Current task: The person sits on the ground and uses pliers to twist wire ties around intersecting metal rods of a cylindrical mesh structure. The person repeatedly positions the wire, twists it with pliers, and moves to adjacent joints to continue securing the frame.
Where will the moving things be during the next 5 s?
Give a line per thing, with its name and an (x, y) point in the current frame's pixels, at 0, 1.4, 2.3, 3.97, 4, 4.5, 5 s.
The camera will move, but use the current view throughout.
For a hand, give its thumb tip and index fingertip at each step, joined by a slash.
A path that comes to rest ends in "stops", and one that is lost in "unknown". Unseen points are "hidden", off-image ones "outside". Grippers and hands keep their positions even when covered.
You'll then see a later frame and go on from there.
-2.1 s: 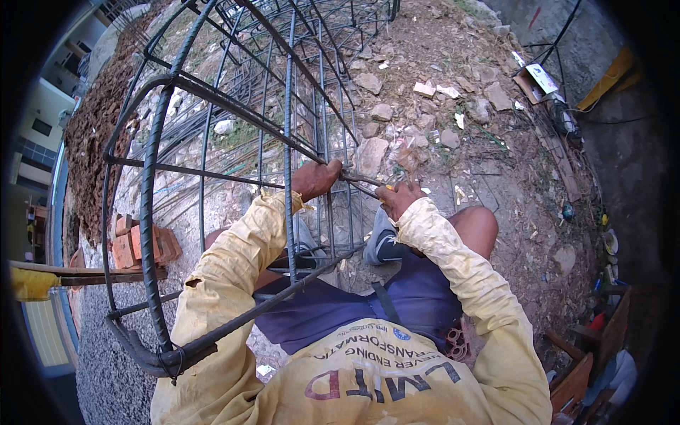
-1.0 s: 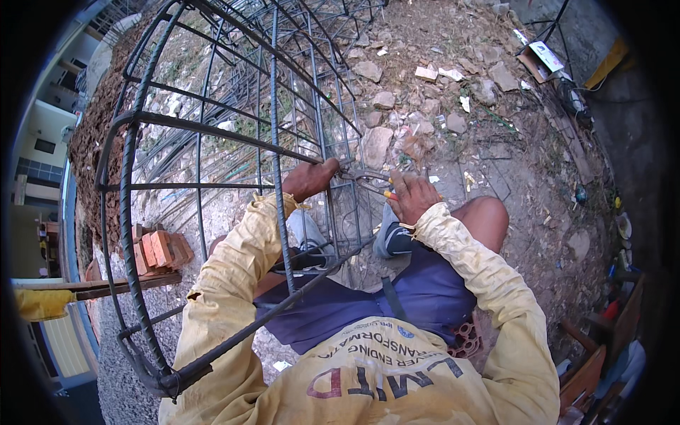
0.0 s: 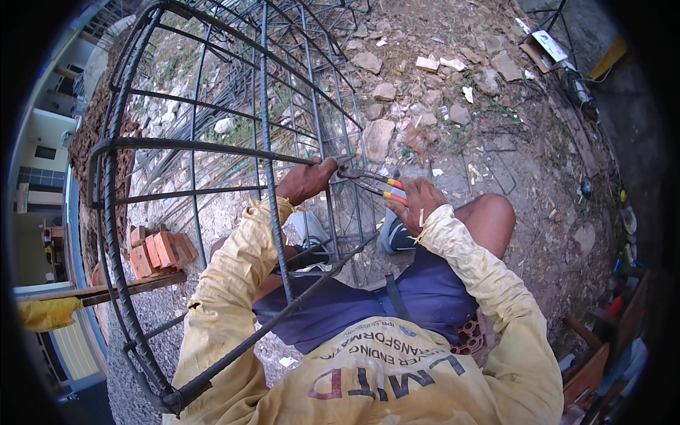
right hand: (391, 205)/(402, 180) (391, 192)/(393, 215) (394, 208)/(398, 198) (387, 219)/(397, 226) (387, 220)/(396, 227) (400, 209)/(407, 187) (398, 189)/(412, 195)

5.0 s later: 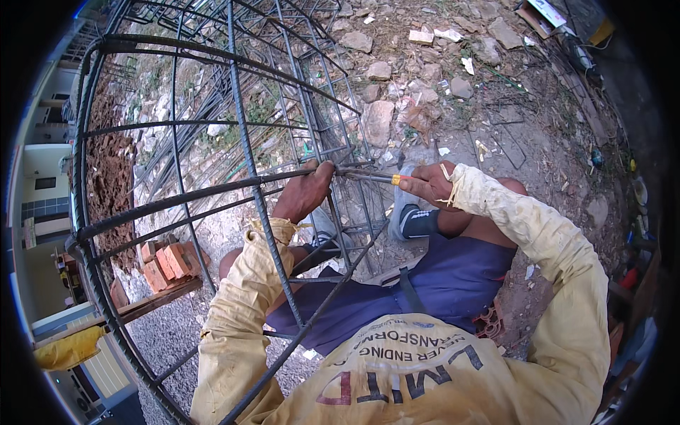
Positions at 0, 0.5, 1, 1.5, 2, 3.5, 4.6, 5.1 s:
pliers with orange-red handles: (382, 178) (393, 185) (386, 171) (382, 177) (389, 188) (398, 218) (385, 197) (387, 203)
left hand: (321, 182)/(323, 176) (321, 184)/(322, 178) (321, 184)/(322, 178) (321, 187)/(323, 177) (321, 188)/(322, 179) (357, 203)/(350, 203) (370, 211)/(361, 234) (364, 213)/(357, 240)
right hand: (400, 185)/(416, 187) (406, 165)/(412, 210) (414, 192)/(410, 157) (404, 180)/(411, 184) (401, 178)/(403, 208) (408, 238)/(413, 241) (371, 214)/(383, 200) (374, 213)/(385, 199)

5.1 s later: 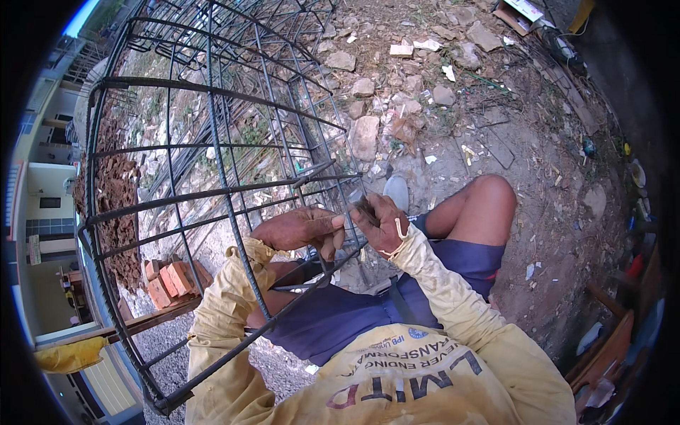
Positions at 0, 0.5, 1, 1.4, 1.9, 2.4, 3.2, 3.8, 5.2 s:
pliers with orange-red handles: (364, 207) (375, 238) (375, 143) (353, 170) (348, 166) (346, 165) (332, 168) (329, 158) (331, 159)
left hand: (340, 216)/(337, 243) (327, 186)/(329, 204) (242, 246)/(246, 243) (311, 354)/(276, 339) (350, 118)/(336, 119) (303, 178)/(299, 176) (309, 193)/(304, 196) (329, 164)/(323, 177) (333, 148)/(324, 155)
right hand: (352, 217)/(363, 204) (355, 229)/(353, 230) (379, 162)/(383, 161) (361, 175)/(365, 177) (352, 173)/(358, 178) (343, 176)/(350, 185) (336, 179)/(342, 185) (329, 168)/(333, 172) (328, 173)/(332, 171)

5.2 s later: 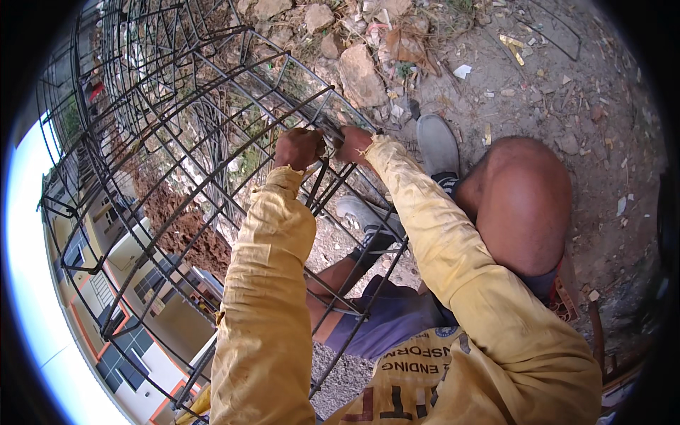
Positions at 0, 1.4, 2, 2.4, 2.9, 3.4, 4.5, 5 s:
pliers with orange-red handles: (333, 133) (334, 128) (349, 143) (350, 146) (353, 140) (339, 118) (338, 110) (364, 128)
left hand: (323, 130)/(319, 141) (311, 124)/(310, 124) (299, 141)/(291, 147) (311, 162)/(312, 161) (291, 159)/(295, 160) (328, 141)/(325, 143) (334, 153)/(337, 148) (341, 152)/(336, 146)
right hand: (338, 154)/(343, 145) (333, 150)/(341, 137) (325, 150)/(337, 141) (323, 150)/(337, 138) (332, 147)/(340, 135) (338, 135)/(345, 129) (336, 123)/(341, 113) (345, 137)/(357, 132)

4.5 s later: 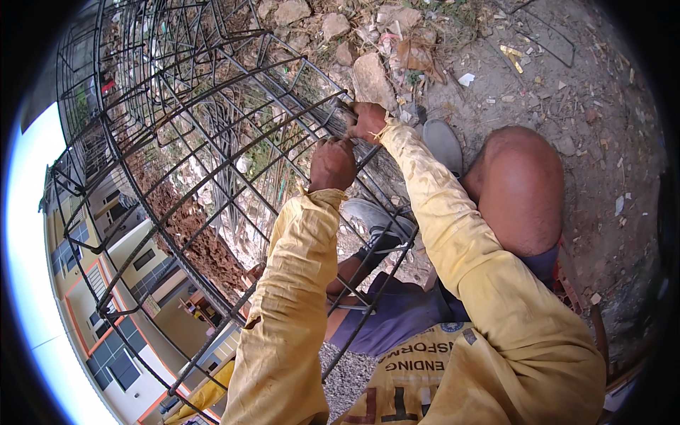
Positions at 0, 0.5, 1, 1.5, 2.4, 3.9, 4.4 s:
pliers with orange-red handles: (348, 114) (372, 132) (400, 145) (409, 134) (376, 116) (363, 134) (374, 124)
left hand: (345, 153)/(347, 149) (352, 152)/(346, 146) (336, 153)/(332, 155) (330, 163)/(328, 156) (338, 161)/(332, 161) (344, 160)/(340, 159) (342, 162)/(338, 161)
right hand: (346, 126)/(352, 117) (354, 139)/(366, 136) (386, 124)/(392, 118) (399, 134)/(400, 113) (391, 139)/(379, 138) (384, 121)/(384, 110) (403, 122)/(379, 101)

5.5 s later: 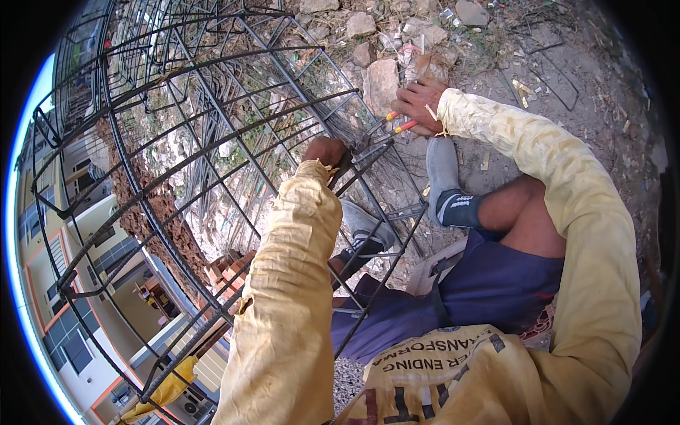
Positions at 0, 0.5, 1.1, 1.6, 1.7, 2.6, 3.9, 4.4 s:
pliers with orange-red handles: (388, 126) (389, 132) (392, 137) (392, 132) (393, 139) (401, 146) (528, 57) hidden
left hand: (340, 156)/(336, 158) (342, 159)/(337, 159) (342, 157)/(337, 155) (345, 158)/(341, 154) (344, 158)/(339, 154) (342, 153)/(338, 153) (420, 112)/(389, 92) (492, 181)/(478, 164)
right hand: (411, 124)/(395, 101) (418, 144)/(422, 131) (415, 154)/(410, 135) (415, 142)/(420, 123) (417, 155)/(434, 144) (406, 148)/(425, 156) (536, 68)/(542, 69) (471, 121)/(457, 95)

